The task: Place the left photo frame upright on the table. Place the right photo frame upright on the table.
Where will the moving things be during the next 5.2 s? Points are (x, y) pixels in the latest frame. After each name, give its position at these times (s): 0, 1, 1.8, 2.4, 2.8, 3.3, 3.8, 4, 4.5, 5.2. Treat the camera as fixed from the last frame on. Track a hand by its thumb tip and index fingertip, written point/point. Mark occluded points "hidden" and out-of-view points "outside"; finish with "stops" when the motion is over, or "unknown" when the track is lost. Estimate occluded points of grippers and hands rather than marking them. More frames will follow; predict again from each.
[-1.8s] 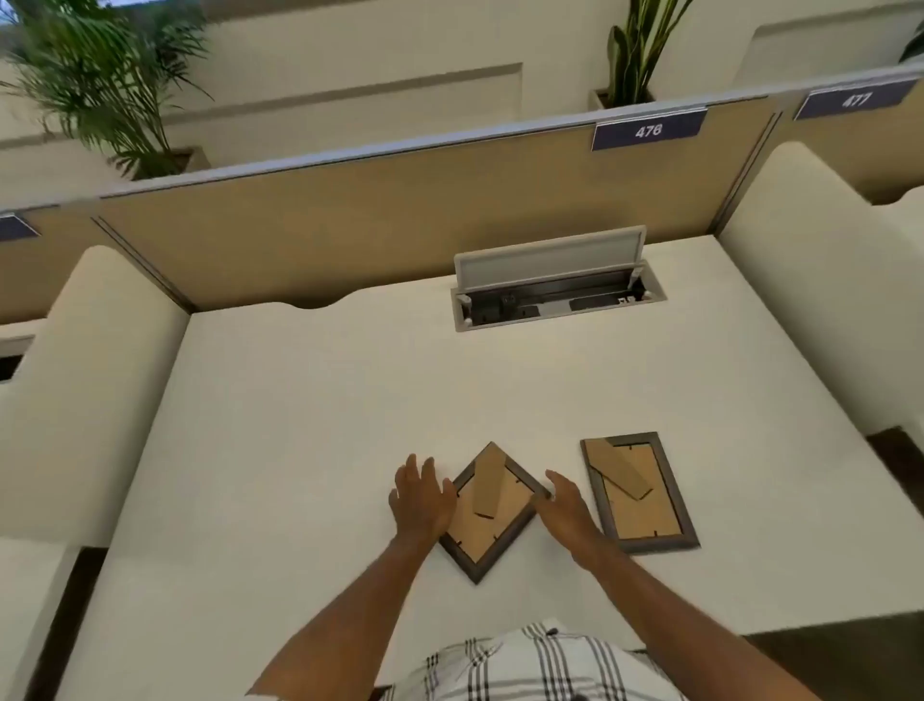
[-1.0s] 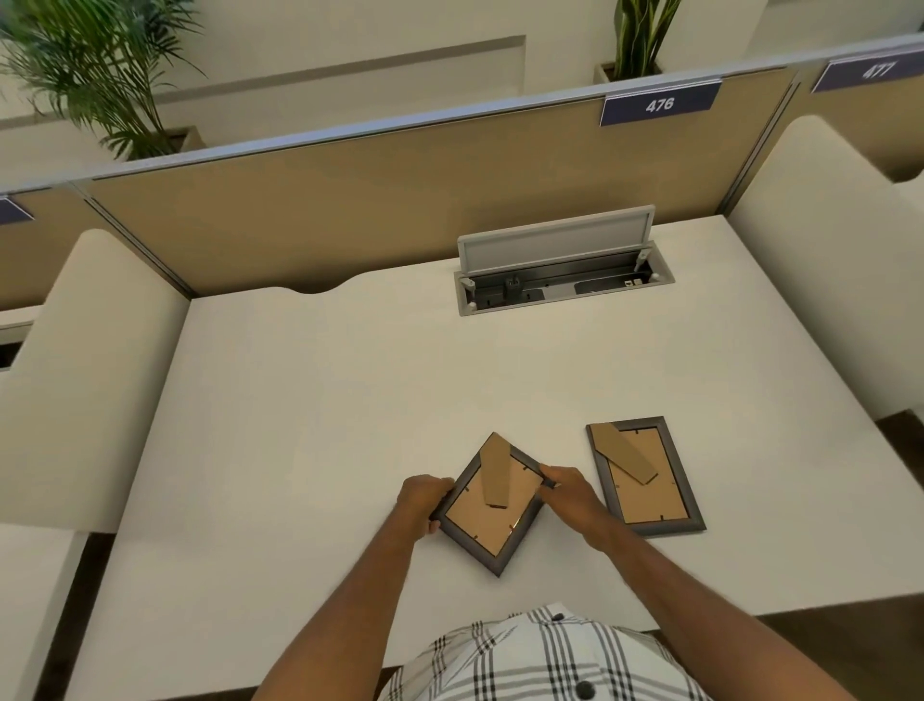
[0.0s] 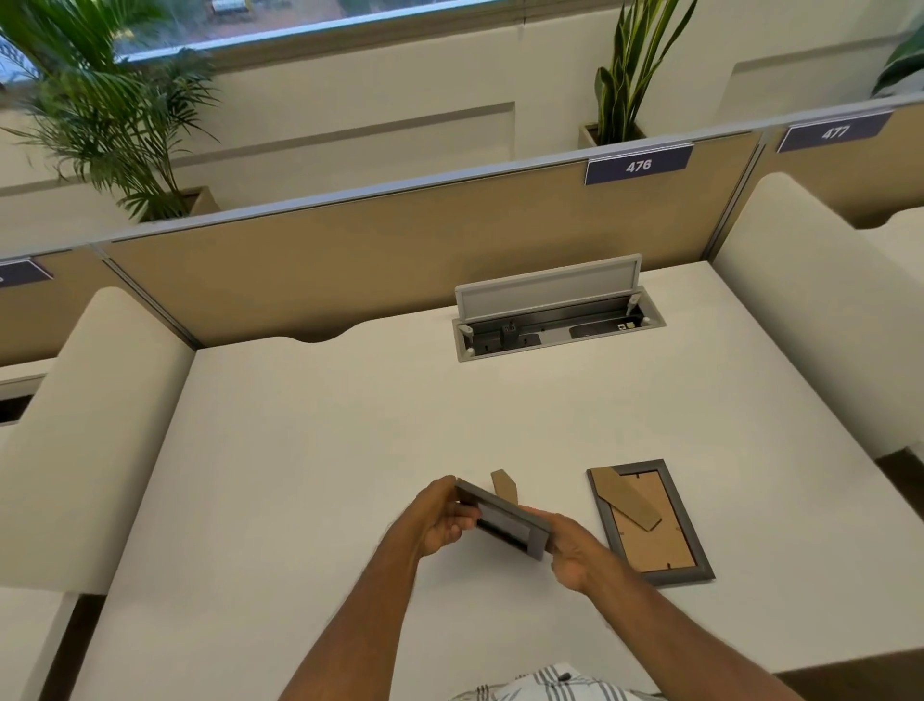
dark photo frame with multicolored candy picture: (648, 522) (648, 522) (648, 522) (655, 522) (658, 525) (664, 525) (664, 518) (666, 502) (656, 480) (654, 479)
left hand: (459, 495)/(477, 506) (475, 485)/(485, 485) (500, 572)/(516, 594) (630, 542)/(603, 531) (638, 536)/(614, 532) (634, 541)/(630, 547) (616, 517)/(608, 488) (614, 501)/(617, 474) (612, 470)/(625, 468) (610, 475)/(623, 475)
right hand: (517, 518)/(509, 523) (537, 512)/(514, 516) (653, 522)/(647, 511) (694, 539)/(696, 519) (694, 540)/(690, 524) (706, 534)/(695, 521) (698, 513)/(683, 500) (698, 496)/(688, 488) (698, 456)/(677, 463) (702, 460)/(683, 464)

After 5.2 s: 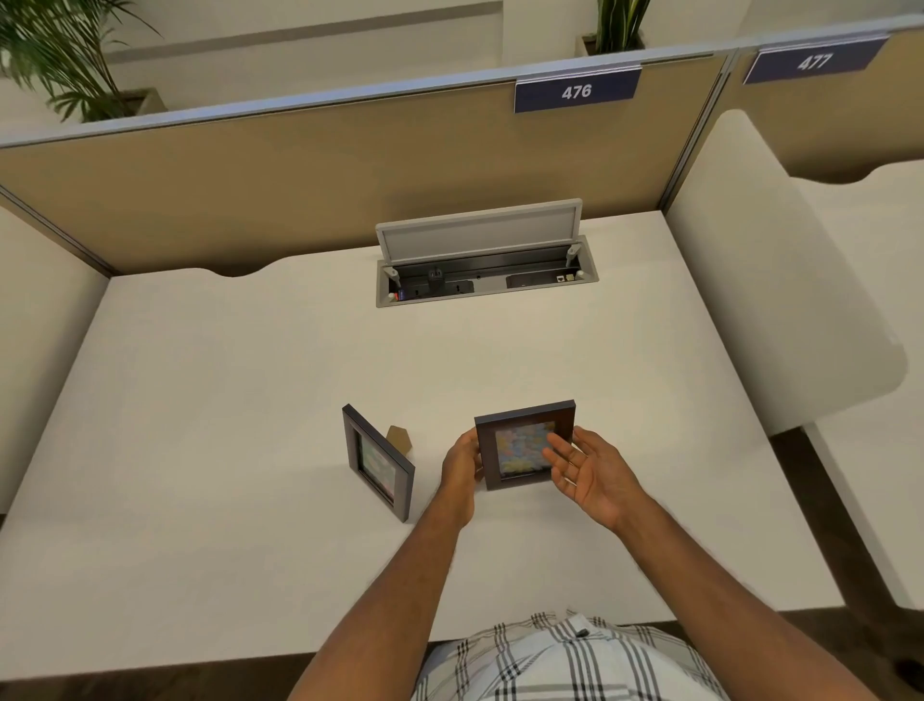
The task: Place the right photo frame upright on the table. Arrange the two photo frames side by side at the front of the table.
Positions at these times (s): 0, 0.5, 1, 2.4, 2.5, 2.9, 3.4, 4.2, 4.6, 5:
dark photo frame with donut picture: (378, 463) (378, 463) (382, 463) (389, 355) (389, 351) stops
dark photo frame with multicolored candy picture: (525, 445) (532, 439) (532, 439) (532, 439) (532, 439) (532, 439) (532, 439) (524, 442) (493, 394) (471, 339)
left hand: (484, 437)/(499, 438) (475, 488)/(485, 491) (372, 443)/(378, 446) (336, 357)/(345, 345) (334, 355)/(343, 343) (333, 353)/(340, 341) (337, 358)/(341, 355) stops
right hand: (573, 430)/(558, 432) (551, 470)/(543, 471) (425, 502)/(424, 484) (396, 347)/(387, 337) (395, 343)/(387, 334) (395, 340)/(388, 334) (390, 431)/(400, 403) (545, 457)/(547, 427) (517, 419)/(509, 396) (489, 361)/(487, 341)

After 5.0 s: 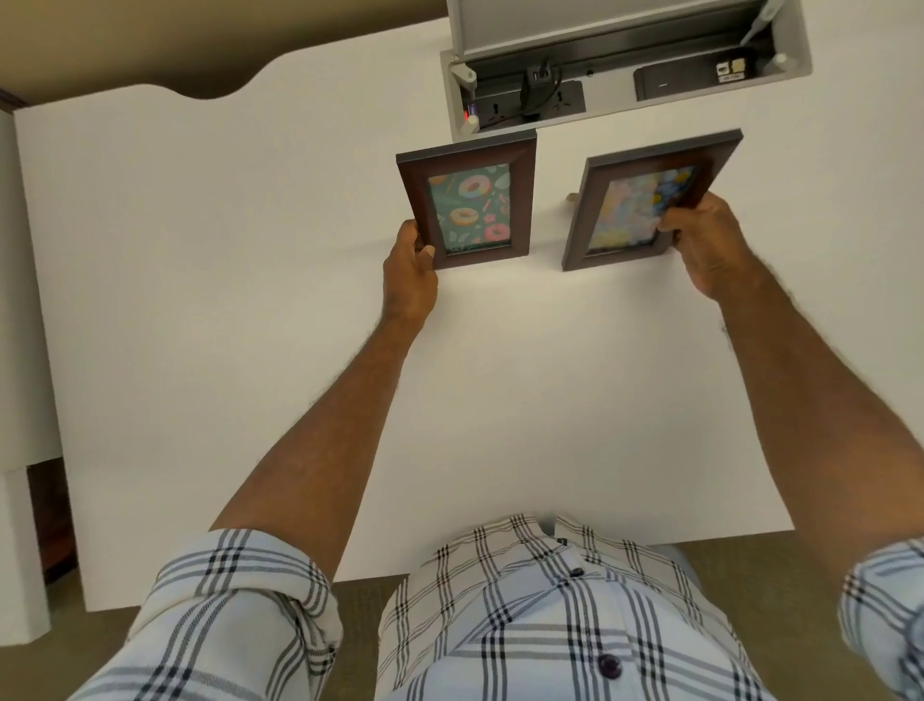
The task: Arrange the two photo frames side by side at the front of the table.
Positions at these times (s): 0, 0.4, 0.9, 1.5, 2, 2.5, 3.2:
dark photo frame with multicolored candy picture: (644, 204) (607, 178) (602, 178) stops
right hand: (658, 234)/(648, 200) (618, 202)/(614, 174) (613, 199)/(616, 175) (610, 200)/(618, 178) stops

